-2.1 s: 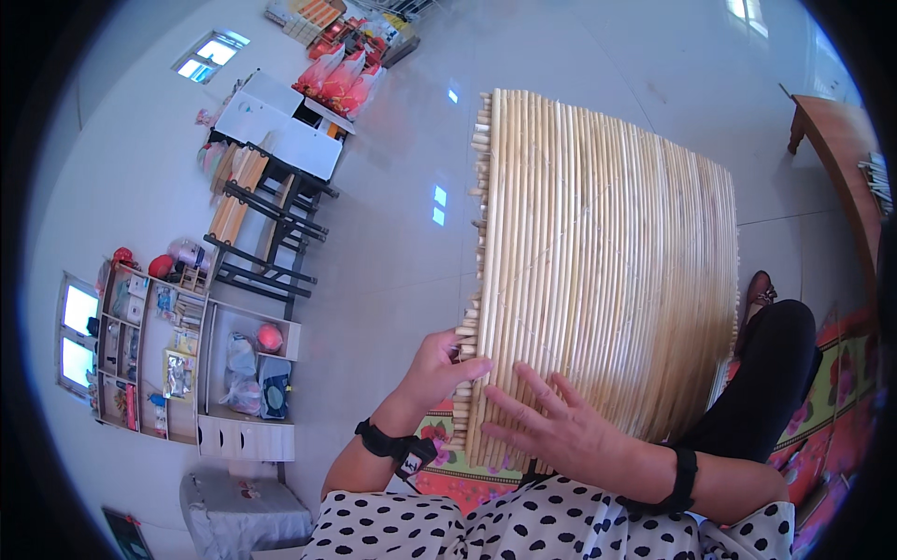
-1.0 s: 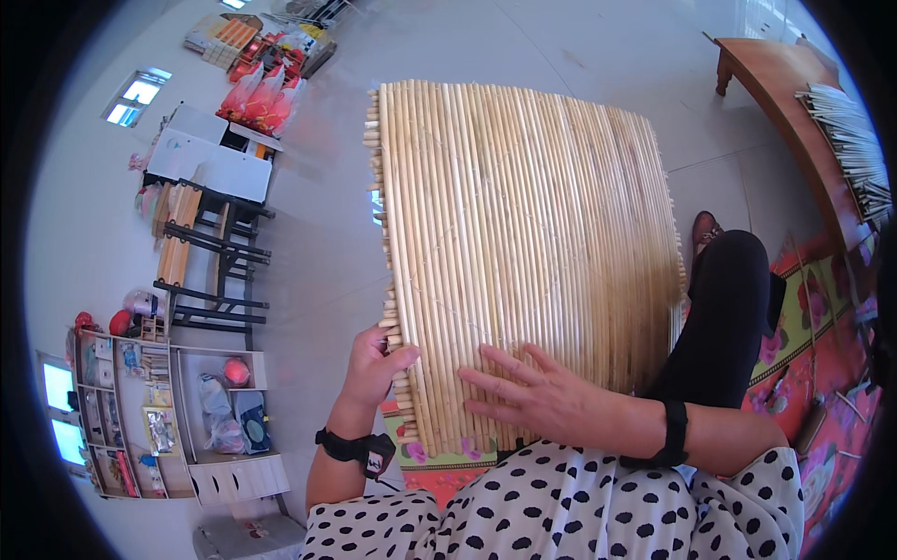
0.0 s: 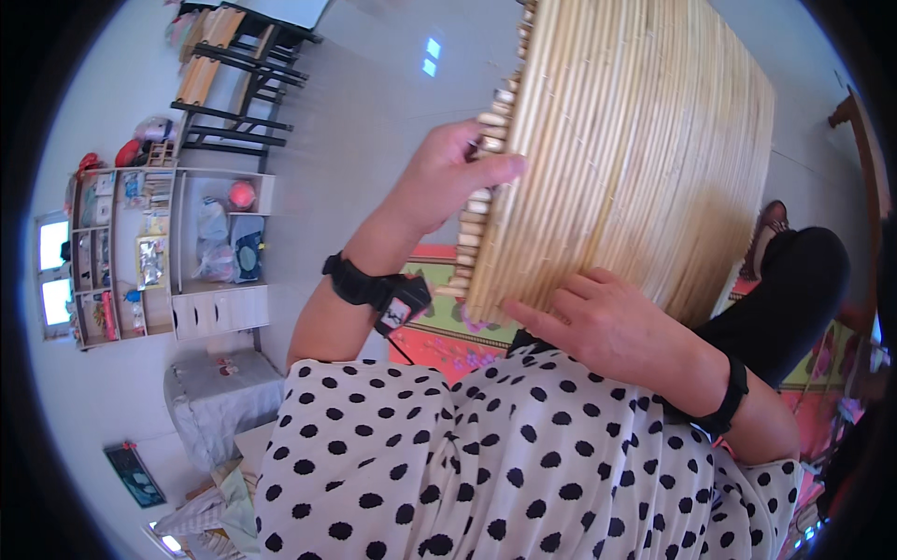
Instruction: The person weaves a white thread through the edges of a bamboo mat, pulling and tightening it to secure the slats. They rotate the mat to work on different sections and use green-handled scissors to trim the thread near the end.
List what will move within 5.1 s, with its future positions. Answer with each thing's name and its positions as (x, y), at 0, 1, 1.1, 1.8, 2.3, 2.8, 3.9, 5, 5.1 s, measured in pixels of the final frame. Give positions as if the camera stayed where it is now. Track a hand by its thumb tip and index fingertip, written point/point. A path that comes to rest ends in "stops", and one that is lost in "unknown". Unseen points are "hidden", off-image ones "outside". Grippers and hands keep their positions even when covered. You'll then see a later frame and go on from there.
bamboo mat: (631, 147) (617, 176) (619, 175) (624, 175) (621, 174) (620, 180) (624, 174) (627, 166) (627, 165)
left hand: (514, 164)/(517, 149) (456, 151)/(465, 132) (452, 152)/(464, 135) (502, 158)/(507, 144) (505, 157)/(509, 145) (499, 163)/(504, 148) (500, 157)/(502, 145) (511, 160)/(516, 145) (509, 160)/(516, 146)
right hand: (562, 334)/(516, 301) (662, 367)/(654, 329) (661, 367)/(652, 323) (646, 346)/(622, 303) (622, 348)/(576, 313) (605, 343)/(567, 316) (608, 341)/(563, 320) (578, 334)/(523, 309) (563, 329)/(506, 307)

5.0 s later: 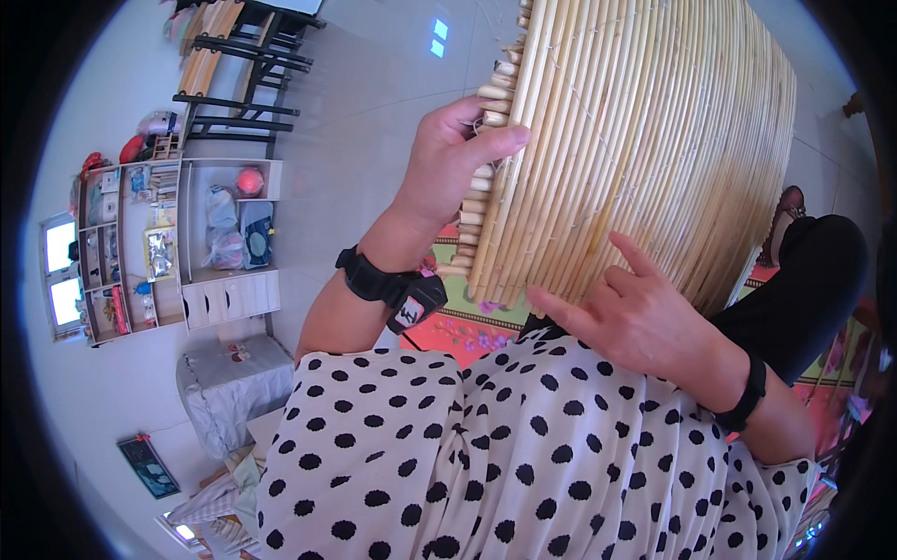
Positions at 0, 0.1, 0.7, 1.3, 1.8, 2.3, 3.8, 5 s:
bamboo mat: (645, 140) (645, 139) (644, 129) (661, 106) (666, 109) (670, 107) (787, 168) (772, 153)
white thread: (478, 126) (478, 126) (478, 126) (469, 118) (509, 144) (533, 139) (787, 211) (809, 221)
left hand: (521, 132)/(526, 117) (519, 132)/(525, 118) (522, 138)/(528, 123) (455, 104)/(489, 97) (487, 182)/(508, 135) (549, 232)/(560, 166) (776, 195)/(775, 167) (781, 249)/(782, 235)
right hand: (593, 318)/(535, 291) (577, 312)/(517, 288) (549, 300)/(494, 273) (552, 295)/(492, 269) (564, 288)/(498, 269) (612, 290)/(573, 248) (802, 225)/(786, 235) (824, 231)/(832, 219)

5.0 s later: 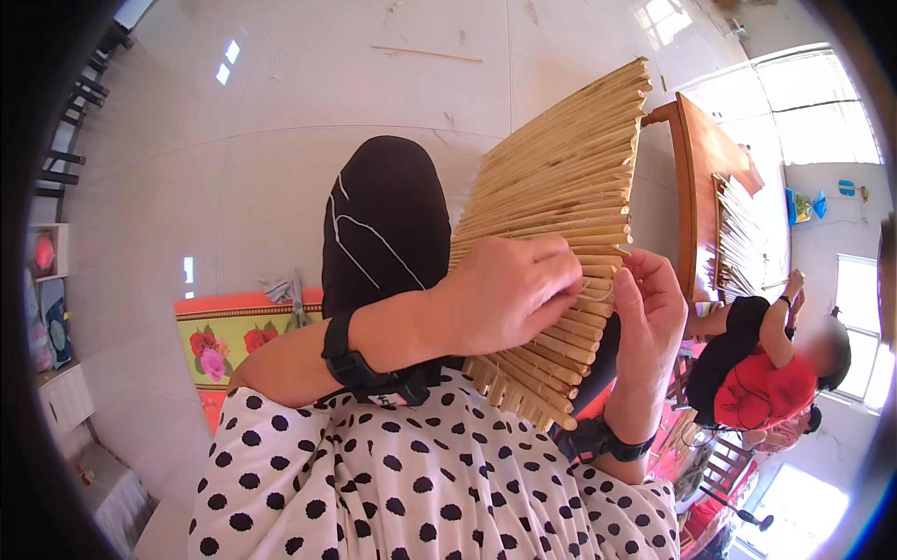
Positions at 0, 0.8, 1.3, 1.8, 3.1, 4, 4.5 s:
bamboo mat: (554, 210) (554, 210) (552, 208) (554, 195) (577, 234) (595, 231) (595, 233)
white thread: (596, 277) (598, 300) (586, 276) (606, 270) (548, 273) (576, 273) (605, 238)
left hand: (564, 300)/(564, 291) (564, 325)/(555, 315) (567, 286)/(562, 274) (587, 266)/(580, 261) (576, 261)/(559, 199) (596, 278)/(571, 214) (597, 273)/(571, 213)
right hand: (613, 272)/(622, 257) (626, 277)/(630, 257) (624, 282)/(632, 259) (604, 286)/(626, 255) (548, 289)/(551, 297) (591, 306)/(597, 276) (583, 310)/(618, 261)

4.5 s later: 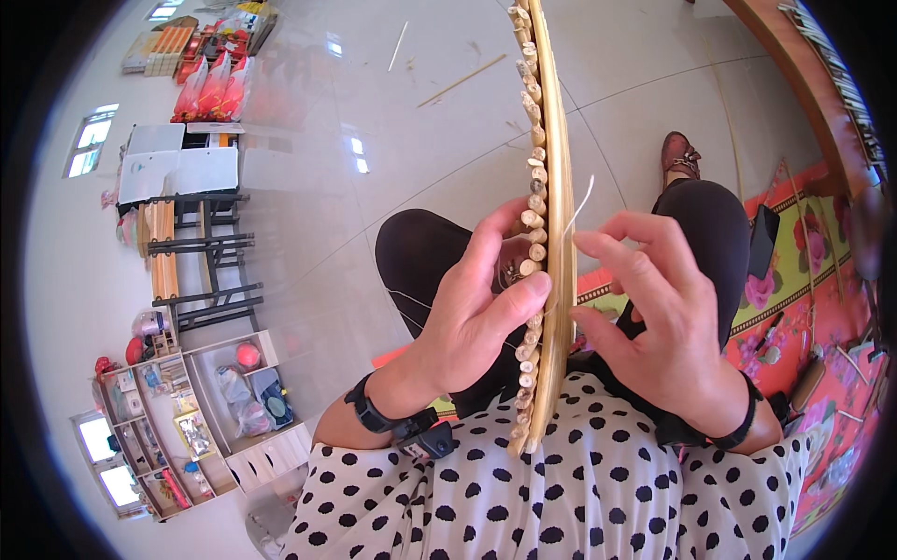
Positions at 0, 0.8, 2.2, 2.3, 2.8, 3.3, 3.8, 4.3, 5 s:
bamboo mat: (551, 217) (550, 210) (572, 201) (576, 203) (600, 176) (583, 179) (585, 175) (585, 164) (577, 156)
white thread: (576, 213) (534, 220) (578, 202) (584, 197) (654, 243) (658, 245) (662, 225) (682, 217) (648, 218)
left hand: (545, 274)/(533, 203) (496, 291)/(498, 276) (514, 250)/(528, 251) (522, 250)/(534, 249) (616, 238)/(622, 237) (614, 229)/(615, 238) (617, 229)/(623, 225) (614, 226)/(620, 227) (587, 204)/(594, 210)
right hand: (597, 307)/(585, 241) (570, 328)/(572, 269) (580, 374)/(604, 251) (585, 370)/(610, 248) (660, 269)/(677, 271) (671, 252)/(695, 286) (677, 246)/(701, 277) (683, 226)/(703, 242) (668, 231)/(685, 258)

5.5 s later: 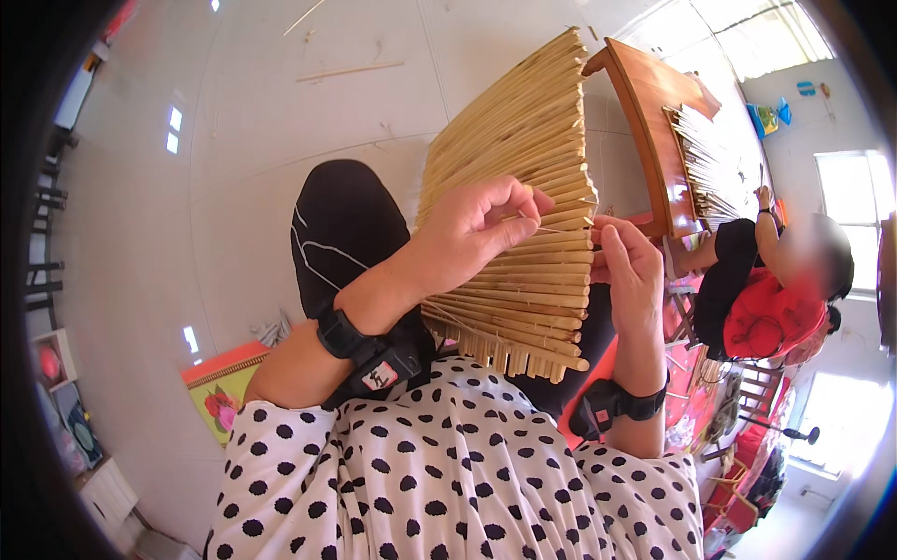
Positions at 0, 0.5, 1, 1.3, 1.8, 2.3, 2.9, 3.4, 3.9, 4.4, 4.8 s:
bamboo mat: (519, 175) (512, 188) (488, 194) (484, 192) (492, 202) (495, 211) (511, 207) (491, 204) (516, 199) (486, 185) (486, 185)
white thread: (563, 231) (554, 218) (486, 279) (478, 295) (521, 269) (594, 223) (570, 238) (545, 253) (527, 250) hidden hidden
green-handled scissors: (288, 337) (288, 337) (288, 337) (288, 337) (288, 337) (288, 337) (288, 337) (294, 345) (228, 295) (494, 326) (627, 394)
left hand: (533, 222)/(529, 222) (484, 190)/(482, 203) (418, 171)/(415, 181) (389, 191)/(389, 187) (262, 246)/(262, 227) (229, 364)/(222, 362) (308, 363)/(303, 360) (308, 362)/(290, 352) (226, 305)/(205, 268) (367, 433)/(396, 258) (503, 503)/(522, 293)
right hand: (606, 221)/(584, 223) (566, 220)/(554, 229) (505, 298)/(516, 295) (506, 294)/(525, 291) (536, 268)/(542, 269) (606, 246)/(596, 243) (622, 261)/(617, 261) (563, 270)/(566, 267) (543, 268)/(549, 264) (588, 280)/(634, 249) (556, 319)/(614, 279)

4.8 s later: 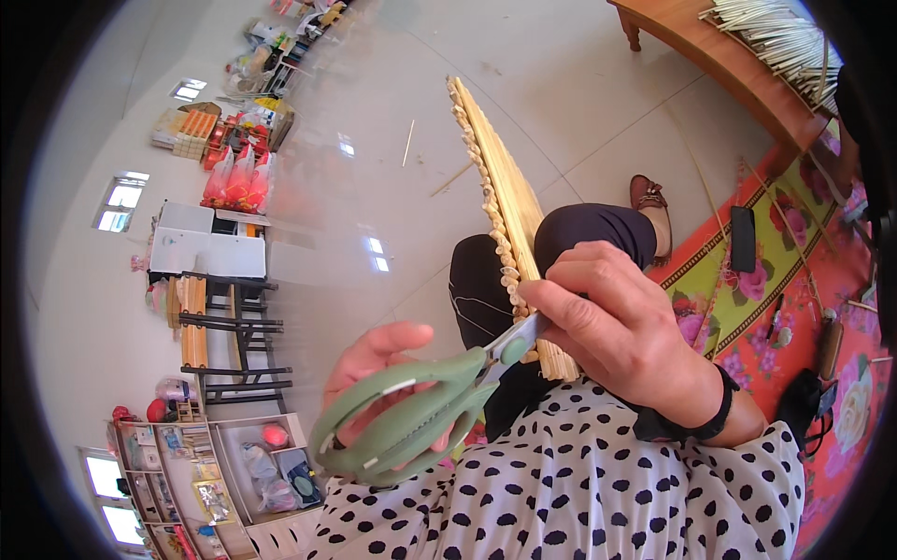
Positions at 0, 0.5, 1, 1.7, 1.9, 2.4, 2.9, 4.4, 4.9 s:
white thread: hidden hidden hidden (520, 281) (518, 282) (528, 300) (524, 313) (516, 273) (523, 268)
green-handled scissors: (455, 381) (409, 339) (346, 322) (365, 322) (366, 321) (373, 301) (381, 258) (379, 243) (396, 236)
left hand: (347, 406)/(421, 322) (481, 375)/(480, 283) (362, 330)/(370, 284) (395, 315)/(388, 285) (396, 316)/(388, 283) (460, 305)/(429, 253) (510, 281)/(472, 247) (504, 274)/(473, 242) (517, 278)/(481, 243)
right hand: (544, 331)/(532, 284) (511, 336)/(496, 285) (552, 257)/(546, 235) (535, 286)/(534, 278) (545, 290)/(547, 285) (546, 315)/(546, 310) (546, 337)/(546, 329) (528, 267)/(529, 260) (542, 270)/(540, 261)

